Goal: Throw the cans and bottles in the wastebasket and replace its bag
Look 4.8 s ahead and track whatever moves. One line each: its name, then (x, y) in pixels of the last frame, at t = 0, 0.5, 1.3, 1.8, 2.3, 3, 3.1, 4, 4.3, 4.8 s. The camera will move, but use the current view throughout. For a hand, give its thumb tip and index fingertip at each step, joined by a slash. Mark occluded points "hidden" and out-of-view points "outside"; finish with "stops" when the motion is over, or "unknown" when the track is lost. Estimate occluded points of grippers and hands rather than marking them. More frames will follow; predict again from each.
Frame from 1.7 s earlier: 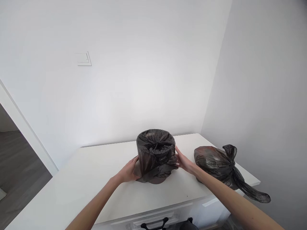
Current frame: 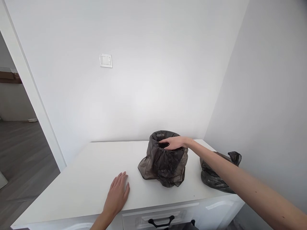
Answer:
small mauve wastebasket: (167, 164) (167, 164) (172, 155) (193, 143) (197, 141) stops
new black bin liner: (166, 158) (166, 153) (173, 144) (194, 135) (198, 135) stops
old black trash bag: (218, 174) (218, 174) (218, 174) (218, 174) (218, 174) (197, 166) (188, 164) (178, 163) (178, 165) (178, 170)
left hand: (128, 185)/(129, 177) (128, 184)/(129, 177) (128, 184)/(129, 177) (130, 182)/(130, 176) (131, 181)/(131, 175) (130, 183)/(130, 177) (129, 184)/(130, 178) (146, 188)/(146, 181) (178, 186)/(175, 185) (162, 180)/(161, 185)
right hand: (165, 152)/(158, 146) (169, 143)/(166, 140) (187, 136)/(189, 138) (205, 129)/(206, 130) (217, 139)/(221, 143) (211, 175)/(208, 172) (201, 176)/(198, 171) (181, 174)/(181, 173) (182, 180)/(183, 180) (197, 173)/(200, 175)

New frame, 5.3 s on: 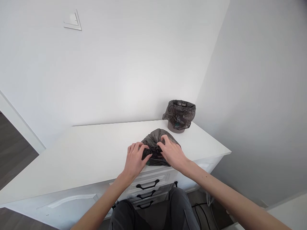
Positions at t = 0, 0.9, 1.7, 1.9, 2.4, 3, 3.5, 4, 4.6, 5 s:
old black trash bag: (157, 145) (154, 148) (149, 150) (153, 149) (161, 150) (161, 147) (156, 147) (150, 156) stops
orange soda can: hidden hidden hidden (158, 155) (158, 155) (162, 152) (159, 151) (112, 147) (82, 149) (84, 147)
orange soda can: hidden hidden (163, 156) (163, 156) (163, 156) (171, 156) (169, 158) (167, 160) (163, 158) (166, 158)
left hand: (150, 153)/(149, 150) (135, 148)/(133, 146) (121, 165)/(125, 162) (134, 157)/(138, 151) (155, 160)/(153, 161) (165, 157)/(162, 145) (160, 157)/(163, 149) (114, 152)/(107, 146) (84, 150)/(81, 145) (89, 147)/(84, 143)
right hand: (165, 150)/(159, 147) (174, 136)/(176, 135) (164, 156)/(164, 155) (167, 160)/(167, 159) (183, 162)/(181, 156) (183, 163)/(174, 147) (177, 165)/(169, 149) (172, 166)/(166, 153) (162, 159)/(161, 153) (166, 163)/(164, 151)

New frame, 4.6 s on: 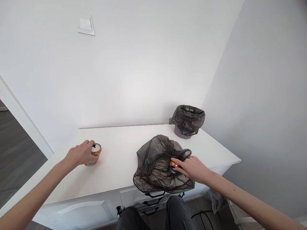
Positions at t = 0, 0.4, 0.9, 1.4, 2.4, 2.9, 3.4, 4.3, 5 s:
old black trash bag: (161, 164) (162, 164) (163, 162) (168, 164) (167, 165) (164, 164) (162, 166) (178, 166) hidden
orange soda can: (93, 155) (96, 152) (96, 153) (99, 149) stops
orange soda can: (175, 165) (178, 165) (177, 164) (181, 156) (93, 181) (81, 168) (89, 166) (108, 161) (108, 161)
clear bottle with teal cap: hidden hidden hidden hidden hidden hidden hidden (158, 176) (107, 151)
left hand: (96, 155)/(93, 151) (101, 153)/(96, 148) (103, 152)/(92, 146) (99, 148)/(81, 134) (115, 179)/(102, 171) (95, 166)/(77, 168) unknown
right hand: (176, 168)/(173, 160) (179, 172)/(176, 158) (186, 169)/(176, 157) (181, 166)/(180, 152) (180, 176)/(174, 169) (169, 159)/(160, 152) (168, 157)/(160, 155) (172, 186)/(165, 165) unknown

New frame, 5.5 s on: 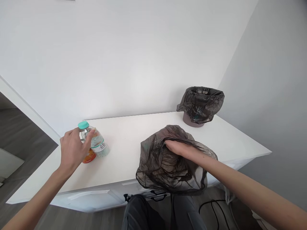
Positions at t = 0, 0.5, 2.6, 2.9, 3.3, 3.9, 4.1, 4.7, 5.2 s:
old black trash bag: hidden (178, 167) (166, 156) (166, 156) (167, 158) (172, 158) (169, 160) (164, 172) (164, 175)
clear bottle with teal cap: hidden (182, 158) (87, 150) (86, 148) (84, 147) stops
left hand: (95, 131)/(90, 135) (110, 153)/(103, 146) (97, 147)/(84, 147) (96, 145)/(79, 142) (106, 171)/(96, 165) (155, 153)/(156, 152) (138, 139)/(143, 135) (122, 159)/(125, 162) (155, 165)/(157, 146)

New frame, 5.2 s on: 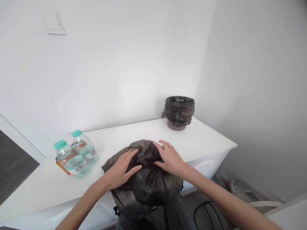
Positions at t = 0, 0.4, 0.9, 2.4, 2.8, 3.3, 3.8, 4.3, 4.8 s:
old black trash bag: (146, 176) (154, 163) (168, 166) (167, 161) (144, 155) (152, 156) (153, 156) (149, 160) (151, 154)
left hand: (138, 168)/(140, 151) (139, 168)/(141, 152) (149, 171)/(153, 158) (132, 150)/(135, 149) (121, 136)/(115, 131) (147, 155)/(146, 145) (135, 188)/(143, 164) (126, 154)/(127, 161) (156, 157)/(156, 145)
right hand: (157, 161)/(153, 145) (171, 133)/(167, 127) (177, 142)/(176, 131) (190, 114)/(189, 114) (176, 138)/(176, 133) (167, 149)/(165, 141) (180, 166)/(172, 150) (180, 156)/(176, 156) (165, 153)/(160, 145)

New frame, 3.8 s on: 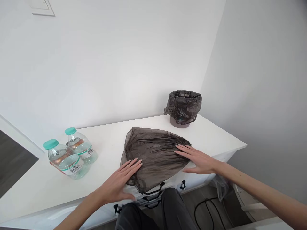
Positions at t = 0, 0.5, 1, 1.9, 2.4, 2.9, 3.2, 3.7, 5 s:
old black trash bag: (154, 157) (150, 162) (153, 155) (141, 168) (141, 164) (139, 168) (139, 163) (140, 161) (197, 138)
left hand: (135, 192)/(144, 166) (125, 155)/(126, 162) (158, 158)/(157, 145) (142, 209)/(152, 186) (137, 198)/(138, 178) (124, 169)/(124, 174) (133, 167)/(138, 154) (134, 167)/(137, 155) (123, 165)/(122, 156)
right hand: (184, 168)/(175, 150) (185, 157)/(180, 157) (167, 154)/(162, 144) (146, 158)/(142, 160) (133, 170)/(133, 157) (150, 163)/(152, 167) (144, 155)/(142, 152) (138, 161)/(134, 153) (200, 133)/(200, 128)

